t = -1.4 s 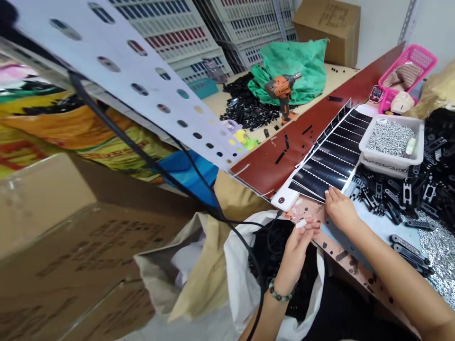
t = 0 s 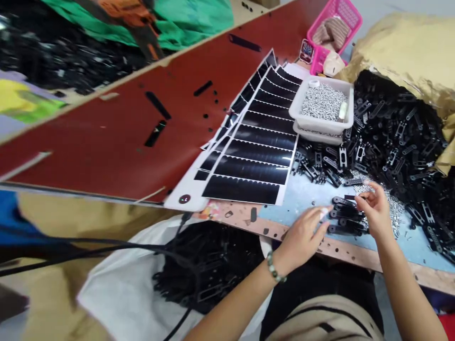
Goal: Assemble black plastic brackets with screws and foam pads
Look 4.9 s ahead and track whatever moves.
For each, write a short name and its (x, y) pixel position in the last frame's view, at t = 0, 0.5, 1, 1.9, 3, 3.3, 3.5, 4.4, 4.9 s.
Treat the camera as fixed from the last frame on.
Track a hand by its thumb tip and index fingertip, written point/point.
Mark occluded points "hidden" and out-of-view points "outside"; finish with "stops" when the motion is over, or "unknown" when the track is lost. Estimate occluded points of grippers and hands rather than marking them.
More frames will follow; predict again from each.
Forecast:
bunch of black plastic brackets: (346, 216) (344, 217) (344, 217) (344, 216) (345, 218) (345, 219) (343, 220) (328, 230) (333, 220)
left hand: (328, 221)/(334, 209) (333, 217)/(343, 206) (332, 217)/(343, 207) (332, 215)/(341, 207) (345, 225)/(347, 202) (346, 238)/(348, 198) (338, 231)/(348, 203) (330, 210)/(338, 228) (339, 237)/(336, 205)
right hand: (354, 198)/(358, 191) (348, 199)/(347, 203) (348, 198)/(347, 202) (348, 198)/(347, 203) (354, 199)/(357, 187) (356, 229)/(363, 208) (340, 231)/(342, 210) (344, 203)/(339, 212) (337, 202)/(338, 194)

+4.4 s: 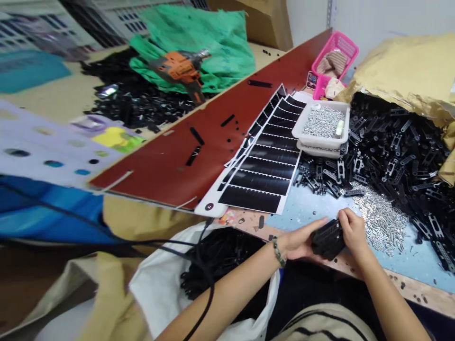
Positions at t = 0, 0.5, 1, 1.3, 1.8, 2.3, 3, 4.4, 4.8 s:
bunch of black plastic brackets: (328, 239) (339, 228) (335, 224) stops
strip of black foam pads: (269, 203) (269, 203) (269, 203) (268, 197) (268, 191) (264, 197) (294, 240) (331, 265) (333, 260)
left hand: (326, 218)/(335, 237) (338, 246)/(334, 214) (244, 214)/(248, 210) (257, 196)/(257, 192) (255, 188)/(261, 189) unknown
right hand: (340, 212)/(337, 221) (335, 211)/(337, 203) (266, 208)/(265, 193) (265, 201)/(265, 186) (270, 193)/(269, 185) (259, 207)/(271, 208) (294, 238)/(290, 234) (341, 229)/(344, 236) (346, 231)/(353, 218)

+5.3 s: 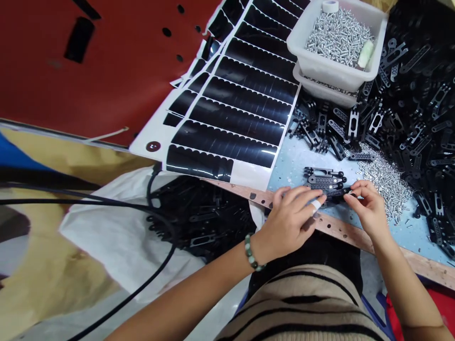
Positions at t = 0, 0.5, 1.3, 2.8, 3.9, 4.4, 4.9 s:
strip of black foam pads: (307, 225) (316, 226) hidden hidden (304, 213) hidden hidden
black plastic bracket: hidden hidden hidden hidden hidden (323, 181) (332, 195)
left hand: (314, 214)/(327, 200) (318, 218)/(327, 205) (310, 218)/(326, 206) (298, 212)/(315, 196) (308, 204)/(319, 189) (304, 196)/(307, 186) (318, 209)/(316, 207)
right hand: (347, 196)/(350, 203) (341, 191)/(344, 200) (320, 225)/(309, 216) (322, 192)/(329, 178) (327, 177)/(326, 179) (348, 182)/(353, 179) (341, 203)/(348, 186)

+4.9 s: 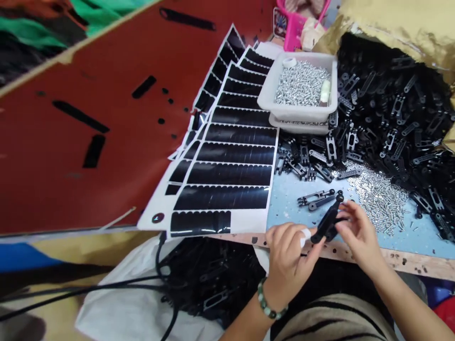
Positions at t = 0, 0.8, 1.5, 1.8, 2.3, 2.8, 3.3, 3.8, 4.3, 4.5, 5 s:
strip of black foam pads: hidden (319, 299) (287, 257) (298, 237) hidden hidden hidden hidden hidden hidden hidden
black plastic bracket: (327, 219) (346, 229) (316, 221) (314, 215) (324, 218) stops
black plastic bracket: hidden hidden (343, 225) (343, 225) (341, 224) (346, 240) (338, 233) (348, 222) (342, 230) stops
black plastic bracket: (321, 201) (321, 201) (321, 201) (321, 201) (321, 201) (321, 201) (321, 201) (321, 201) (321, 201) (321, 201) (311, 199)
left hand: (317, 236)/(315, 235) (344, 249)/(344, 256) (319, 235)/(315, 236) (313, 226)/(311, 220) (333, 240)/(332, 232) (339, 251)/(343, 245) (336, 244)/(336, 229) (331, 264)/(344, 237) (303, 204)/(306, 193) (302, 200)/(303, 198) (299, 206)/(298, 195)
right hand: (338, 224)/(342, 205) (357, 236)/(351, 219) (385, 207)/(372, 203) (377, 216)/(371, 211) (355, 229)/(349, 220) (354, 242)/(354, 236) (350, 235)/(344, 227) (342, 269)/(334, 275) (359, 211)/(361, 198) (345, 198)/(345, 196) (311, 194)/(312, 196)

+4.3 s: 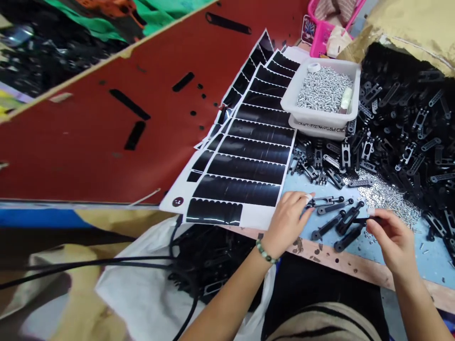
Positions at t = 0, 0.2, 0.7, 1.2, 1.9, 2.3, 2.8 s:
black plastic bracket: (333, 207) (333, 207) (320, 203) (322, 201) (327, 197) hidden hidden
left hand: (313, 207)/(316, 196) (312, 203)/(313, 201) (308, 209)/(308, 198) (310, 210)/(318, 206) (316, 212)/(317, 200) (343, 233)/(338, 198) (351, 238)/(343, 197)
right hand: (370, 224)/(373, 210) (356, 208)/(356, 205) (321, 198)/(322, 200) (322, 198)/(324, 200) (347, 205)/(352, 196) (343, 222)/(336, 208) (384, 215)/(375, 206)

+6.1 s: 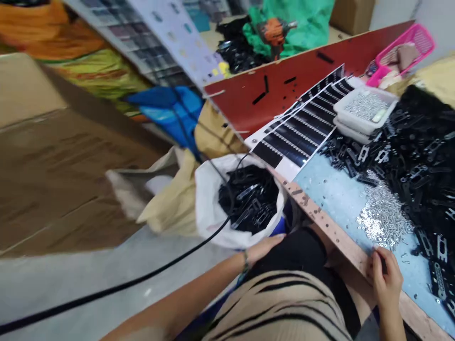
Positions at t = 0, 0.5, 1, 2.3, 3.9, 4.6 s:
black plastic bracket: hidden (364, 178) (373, 196) (364, 210) (354, 199) (354, 199)
right hand: (376, 256)/(373, 251) (374, 185)/(374, 176) (374, 204)/(377, 198) (369, 220)/(370, 212) (373, 183)/(371, 175) outside

